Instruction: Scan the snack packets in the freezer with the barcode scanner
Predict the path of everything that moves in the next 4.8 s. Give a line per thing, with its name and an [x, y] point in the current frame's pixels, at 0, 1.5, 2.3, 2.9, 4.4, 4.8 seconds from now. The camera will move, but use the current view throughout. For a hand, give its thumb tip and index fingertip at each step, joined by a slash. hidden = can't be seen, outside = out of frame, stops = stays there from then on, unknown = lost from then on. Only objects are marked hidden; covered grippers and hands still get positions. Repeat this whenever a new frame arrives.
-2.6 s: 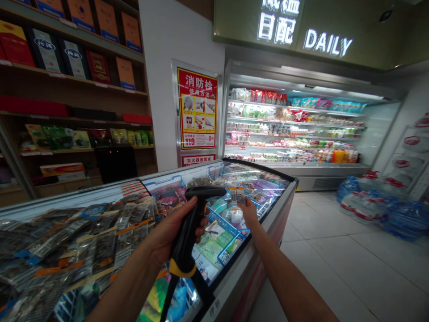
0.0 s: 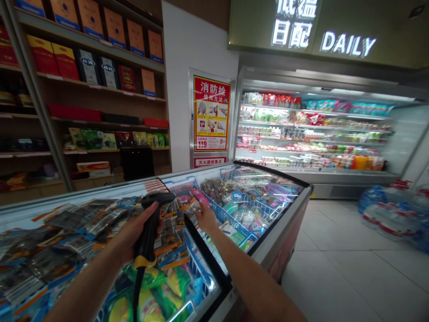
black and yellow barcode scanner: [150, 225] [199, 215] [205, 223] [203, 221] [210, 212] [178, 213]
clear packet of dark snacks: hidden [251, 206] [247, 208] [242, 211] [246, 197] [238, 201]
left hand: [161, 206]/[163, 217] [206, 202]/[208, 213] [214, 206]/[214, 215] [210, 202]/[213, 212] [219, 195]/[222, 202] [187, 195]/[188, 207]
right hand: [197, 213]/[198, 203] [253, 194]/[250, 193] [241, 215]/[245, 205] [246, 205]/[246, 206] [248, 206]/[245, 201] [240, 206]/[241, 198]

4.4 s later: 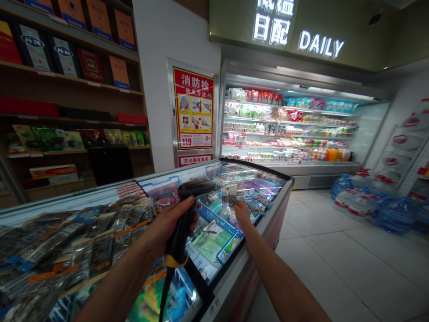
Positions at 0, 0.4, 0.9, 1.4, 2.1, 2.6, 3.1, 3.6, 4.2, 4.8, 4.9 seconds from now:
black and yellow barcode scanner: [184, 220] [147, 225] [108, 239] [128, 239] [180, 229] [184, 231] [181, 230] [128, 237] [106, 243] [152, 230] [161, 226]
clear packet of dark snacks: [229, 196] [221, 201] [172, 221] [175, 223] hidden hidden hidden hidden hidden hidden hidden
clear snack packet with blue edge: hidden hidden hidden hidden [231, 212] [230, 200] [230, 201] [203, 208] [166, 222] hidden hidden
left hand: [195, 199]/[199, 207] [158, 202]/[159, 216] [119, 214]/[123, 225] [141, 213]/[143, 230] [190, 206]/[192, 218] [192, 207]/[196, 218] [191, 207]/[195, 217] [140, 213]/[143, 225] [119, 217]/[122, 229] [161, 207]/[164, 218] [169, 204]/[172, 214]
right hand: [232, 205]/[229, 200] [224, 206]/[225, 197] [185, 221]/[183, 212] [228, 206]/[228, 201] [228, 212]/[232, 210] [228, 205]/[230, 200] [227, 206]/[229, 202] [201, 212]/[203, 204] [162, 227]/[173, 216] [225, 201]/[228, 195] [226, 203]/[228, 197]

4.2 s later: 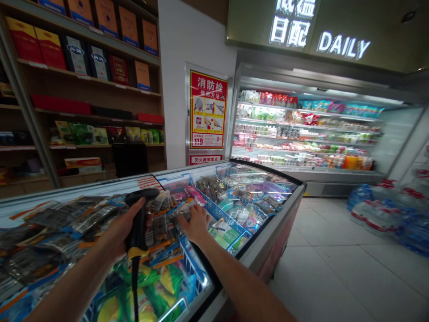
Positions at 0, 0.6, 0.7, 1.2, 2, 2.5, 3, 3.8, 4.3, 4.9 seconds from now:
black and yellow barcode scanner: [138, 223] [175, 216] [182, 213] [194, 213] [201, 218] [193, 215] [149, 223] [151, 223] [195, 213] [203, 217]
clear snack packet with orange edge: hidden hidden hidden [237, 202] [241, 194] [239, 195] [224, 201] [196, 212] hidden hidden
clear snack packet with blue edge: hidden [266, 207] [266, 207] [266, 207] [266, 207] [266, 207] [266, 207] [263, 206] [247, 195] [244, 198]
left hand: [148, 202]/[150, 212] [183, 197]/[184, 207] [189, 195]/[191, 204] [202, 194]/[204, 205] [209, 198]/[213, 206] [202, 196]/[204, 204] [159, 204]/[162, 212] [161, 203]/[162, 213] [203, 193]/[205, 203] [211, 197]/[215, 206]
right hand: [180, 217]/[188, 208] [236, 200]/[239, 194] [237, 202]/[239, 196] [236, 206]/[239, 205] [240, 201]/[240, 195] [238, 203]/[237, 198] unknown

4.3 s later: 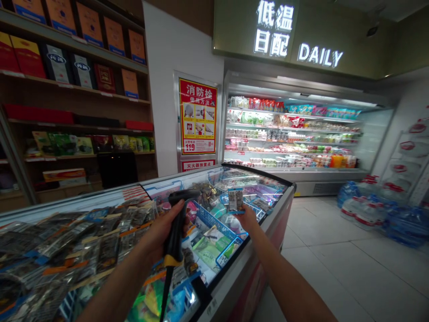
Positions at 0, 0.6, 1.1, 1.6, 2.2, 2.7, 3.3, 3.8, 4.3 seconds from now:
black and yellow barcode scanner: [176, 225] [185, 229] [188, 234] [190, 233] [174, 232] [176, 233] [125, 237] [125, 230] [169, 234]
clear snack packet with blue edge: [235, 200] [232, 203] [232, 205] [230, 209] [223, 216] [224, 217] [190, 217] [182, 222] hidden
left hand: [184, 203]/[187, 213] [194, 207]/[198, 216] [197, 209]/[201, 219] [196, 208]/[202, 219] [186, 212]/[191, 221] [187, 215]/[190, 226] [139, 215]/[143, 225] [135, 212]/[141, 216] [180, 213]/[181, 219]
right hand: [240, 202]/[237, 204] [235, 208]/[237, 204] [235, 209]/[236, 204] [233, 211]/[233, 206] [230, 215]/[226, 212] [229, 215]/[225, 213] [198, 216]/[196, 207] [195, 213]/[197, 204] unknown

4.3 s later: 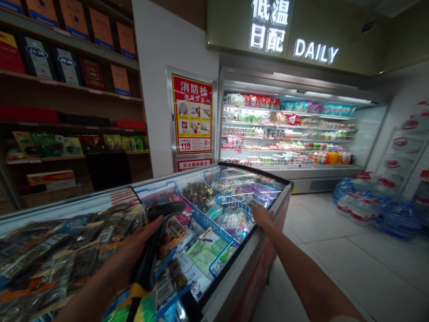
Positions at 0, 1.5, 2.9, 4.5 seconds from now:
black and yellow barcode scanner: [152, 246] [162, 251] [166, 267] [256, 238]
small clear packet of dark snacks: hidden [210, 212] [219, 208] [218, 221]
left hand: [166, 221]/[167, 228] [172, 223]/[180, 232] [176, 230]/[188, 241] [212, 214]/[207, 212]

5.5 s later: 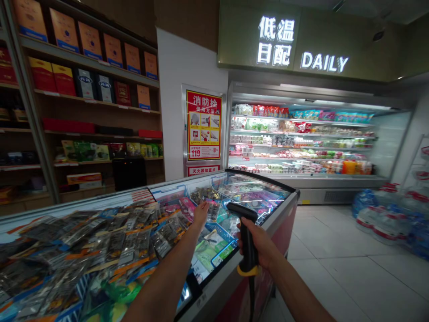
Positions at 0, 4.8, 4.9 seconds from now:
black and yellow barcode scanner: [247, 238] [127, 263] [154, 234]
left hand: [210, 203]/[210, 202] [140, 304]/[142, 280] [138, 279]/[138, 272]
right hand: [242, 218]/[239, 227] [115, 254]/[117, 251] [140, 221]/[137, 220]

